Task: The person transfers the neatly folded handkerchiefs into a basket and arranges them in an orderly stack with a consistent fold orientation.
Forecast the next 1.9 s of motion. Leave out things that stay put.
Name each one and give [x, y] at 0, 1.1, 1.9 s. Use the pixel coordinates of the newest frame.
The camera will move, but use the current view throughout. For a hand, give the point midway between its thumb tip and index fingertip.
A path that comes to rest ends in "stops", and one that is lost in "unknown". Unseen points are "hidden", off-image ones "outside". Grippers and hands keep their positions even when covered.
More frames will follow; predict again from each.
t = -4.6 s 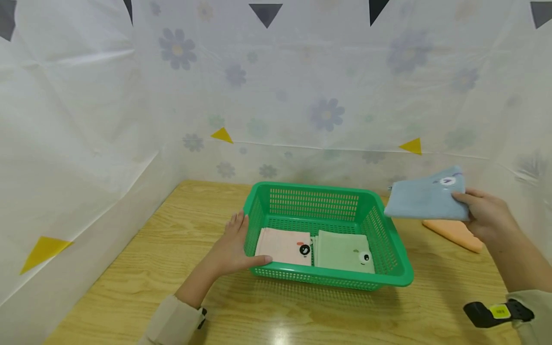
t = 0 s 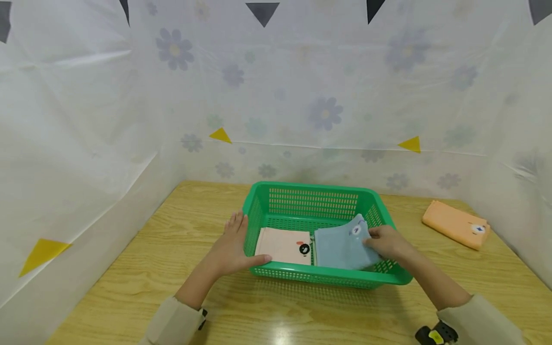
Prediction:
right hand: [370, 235] [387, 215] [409, 215]

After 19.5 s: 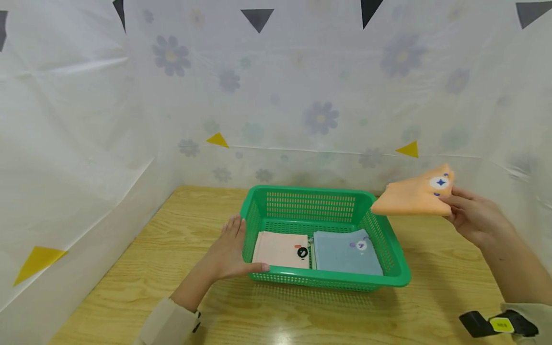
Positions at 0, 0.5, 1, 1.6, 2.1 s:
folded orange handkerchief: hidden hidden hidden [350, 210] [334, 214]

